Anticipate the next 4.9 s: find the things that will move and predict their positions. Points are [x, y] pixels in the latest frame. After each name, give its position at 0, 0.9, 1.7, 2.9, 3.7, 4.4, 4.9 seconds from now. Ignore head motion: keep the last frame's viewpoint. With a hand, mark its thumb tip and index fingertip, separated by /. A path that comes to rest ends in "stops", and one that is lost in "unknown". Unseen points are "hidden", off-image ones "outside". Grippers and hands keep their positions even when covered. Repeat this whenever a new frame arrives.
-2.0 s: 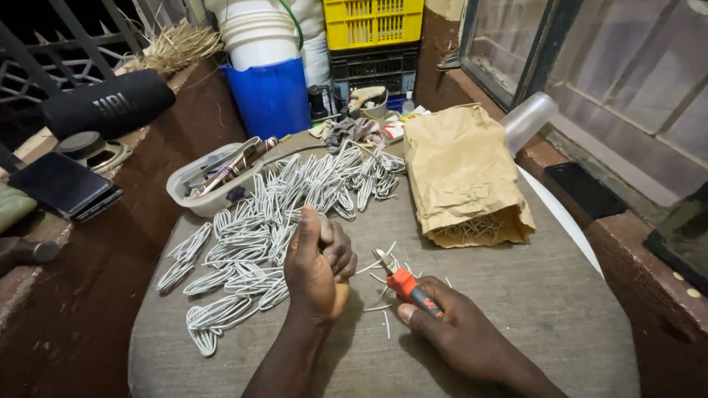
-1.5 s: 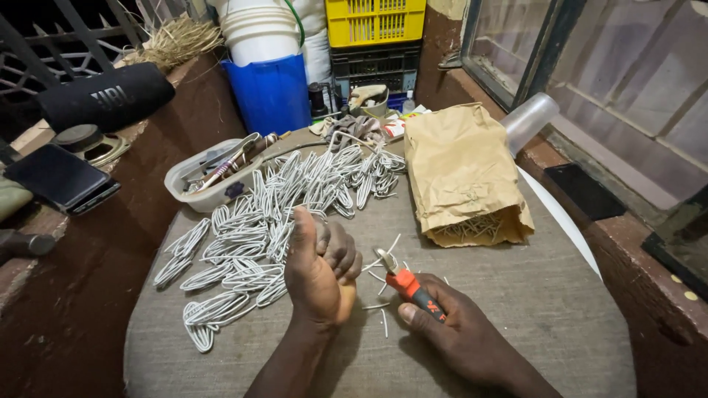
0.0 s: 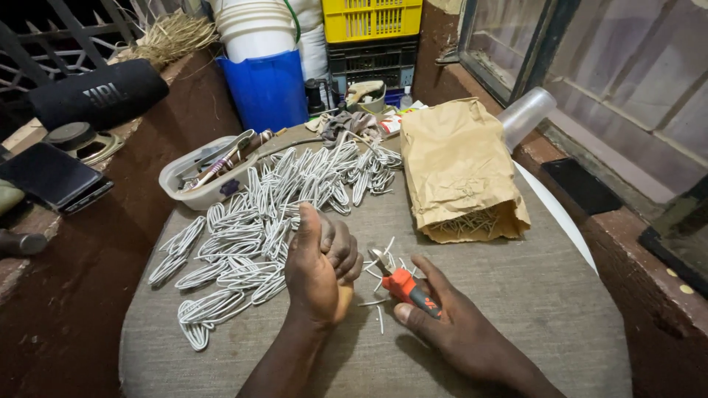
orange-handled cutting pliers: [400, 285] [422, 272] [414, 281] [429, 278] [414, 286] [408, 281] [404, 283]
length of white wire: [370, 263] [335, 254] [355, 251] [346, 236] [356, 236] [357, 236] [363, 239]
left hand: [303, 207]/[327, 248] [307, 206]/[336, 217] [326, 211]/[346, 208] [340, 217]/[362, 218] [343, 224]/[365, 217] [350, 222]/[369, 218] [354, 225]/[373, 219]
right hand: [400, 309]/[411, 255] [408, 295]/[405, 293] [417, 312]/[413, 258] [411, 288]/[421, 297] [401, 308]/[395, 310] [398, 305]/[389, 291] [393, 327]/[370, 275]

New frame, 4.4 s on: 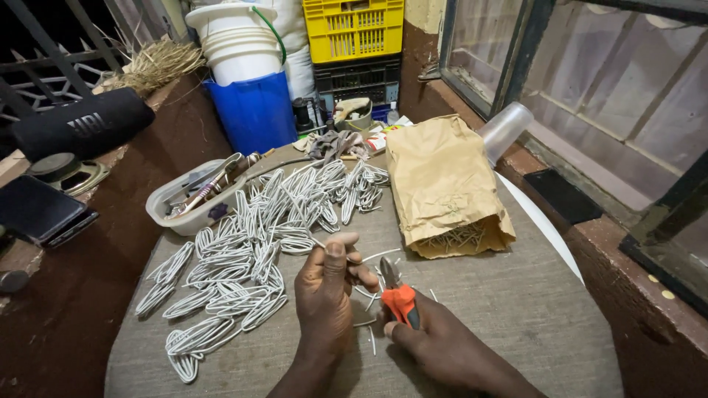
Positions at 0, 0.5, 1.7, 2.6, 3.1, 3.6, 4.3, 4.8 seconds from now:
length of white wire: [345, 258] [352, 260] [327, 268] [349, 265] [362, 269] stops
left hand: [338, 244]/[357, 238] [342, 247]/[361, 240] [293, 235]/[320, 240] [305, 245]/[330, 242] [331, 256]/[354, 255] [324, 255]/[349, 255] [337, 264]/[365, 264] [338, 268]/[364, 275]
right hand: [389, 325]/[380, 310] [385, 348]/[361, 295] [381, 320]/[378, 310] [386, 320]/[376, 306] [378, 301]/[380, 313] [395, 333]/[369, 302] [390, 317]/[372, 297] [382, 315]/[366, 295]

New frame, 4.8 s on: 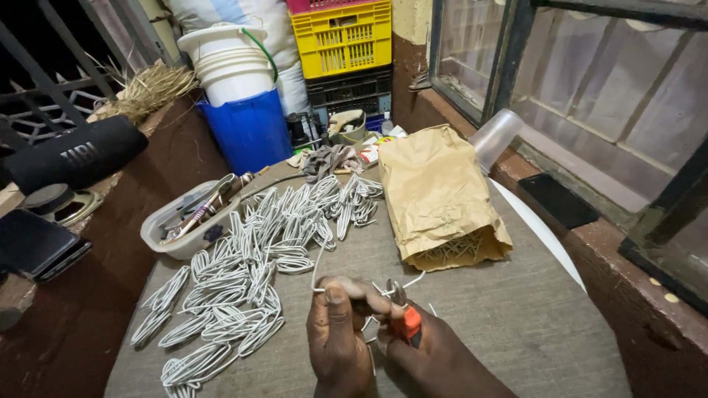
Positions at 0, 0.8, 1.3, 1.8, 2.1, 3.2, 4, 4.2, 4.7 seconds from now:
orange-handled cutting pliers: [407, 320] [414, 319] [402, 322] [412, 315] [417, 312] [402, 327] [410, 320] [431, 287] [428, 288]
length of white wire: [360, 292] [359, 280] [347, 298] [382, 315] [332, 257] [361, 268] [346, 292] [346, 295] [383, 313]
left hand: [332, 291]/[359, 296] [371, 312]/[376, 333] [322, 260]/[360, 277] [399, 324]/[399, 340] [338, 260]/[359, 292] [355, 268]/[375, 285] [300, 254]/[318, 280] [316, 253]/[332, 279] [375, 279]/[393, 308]
right hand: [381, 335]/[364, 314] [392, 327]/[401, 340] [389, 348]/[395, 343] [393, 343]/[392, 349] [400, 331]/[398, 331] [397, 345]/[405, 376] [412, 331]/[388, 335] [415, 302]/[405, 303] [412, 317]/[412, 312]

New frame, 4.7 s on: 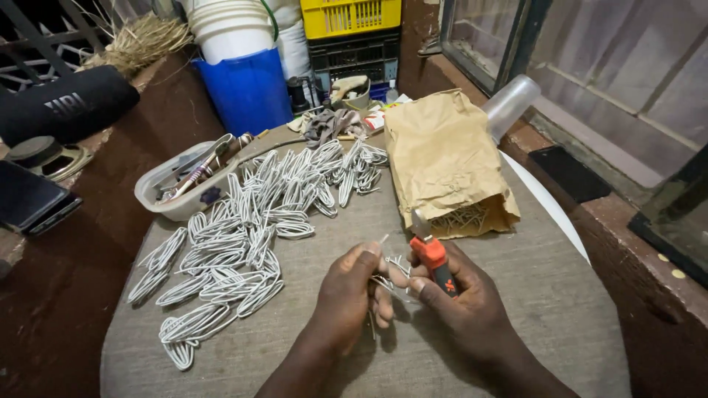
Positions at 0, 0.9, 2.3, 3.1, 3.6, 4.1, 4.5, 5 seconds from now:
orange-handled cutting pliers: [429, 252] [438, 249] [438, 237] [411, 272] [410, 273] [413, 275] [419, 267] [409, 278]
length of white wire: [382, 276] [416, 279] [381, 240] [380, 253] [380, 253] [381, 253] [380, 248] [351, 234]
left hand: [375, 243]/[393, 272] [410, 280]/[387, 298] [378, 250]/[396, 260] [379, 261]/[394, 267] [382, 261]/[391, 275] [384, 260]/[392, 273] [362, 244]/[396, 262] [337, 236]/[356, 251]
right hand: [412, 281]/[412, 275] [428, 274]/[415, 249] [422, 261]/[415, 240] [411, 304]/[393, 285] [410, 303]/[396, 285] [397, 302]/[391, 287] [406, 284]/[410, 282] [387, 302]/[397, 301]

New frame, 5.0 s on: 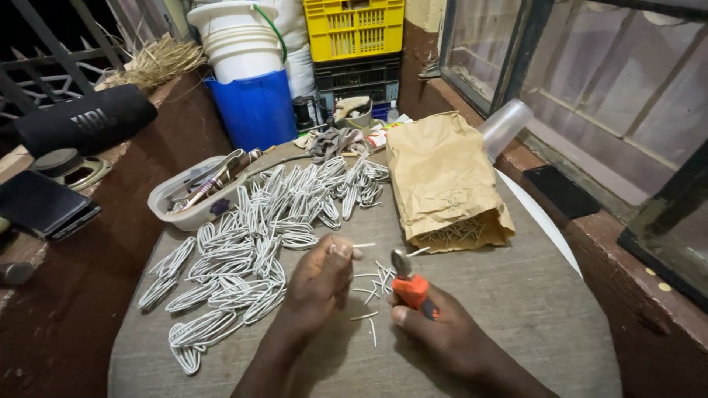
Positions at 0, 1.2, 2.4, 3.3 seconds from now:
orange-handled cutting pliers: [410, 290] [399, 297] [415, 287] [410, 326]
length of white wire: [356, 247] [381, 264] [379, 263] hidden
pile of short white wire pieces: [381, 282] [381, 282] [381, 282] [398, 285]
left hand: [344, 247]/[361, 262] [378, 271]/[380, 272] [374, 268]/[372, 286] [360, 301]/[398, 268]
right hand: [390, 313]/[399, 312] [393, 329]/[372, 325] [403, 303]/[399, 307] [415, 355]/[388, 358]

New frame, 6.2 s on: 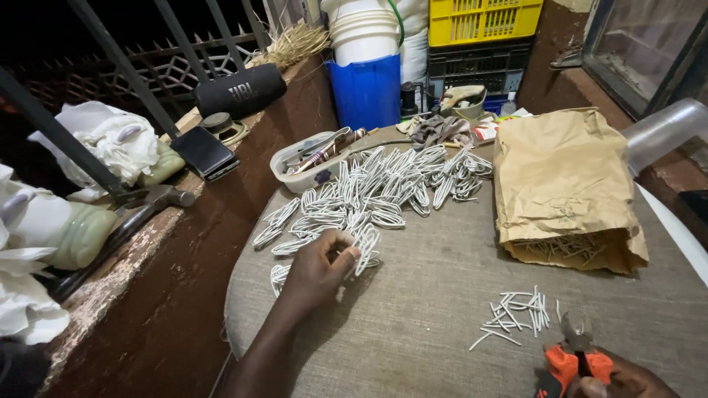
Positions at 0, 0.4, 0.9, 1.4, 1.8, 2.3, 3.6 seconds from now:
orange-handled cutting pliers: [579, 363] [567, 374] [587, 347] [573, 358] [592, 349] [540, 323] [546, 334]
coiled white wire bundle: [364, 245] [383, 275] stops
coiled white wire bundle: [356, 221] [356, 221] [356, 221] [358, 213] [370, 209] [448, 277] [454, 280]
left hand: [356, 250]/[358, 253] [352, 263]/[368, 256] [381, 289]/[380, 276] [362, 227]/[350, 223] [379, 226]/[363, 231] [459, 289]/[453, 287] [457, 289]/[446, 289]
right hand: [630, 370]/[604, 348] [519, 352]/[517, 318] [592, 339]/[577, 368] [571, 341]/[537, 342] [556, 386]/[545, 360] [515, 350]/[505, 340] [519, 353]/[516, 352]

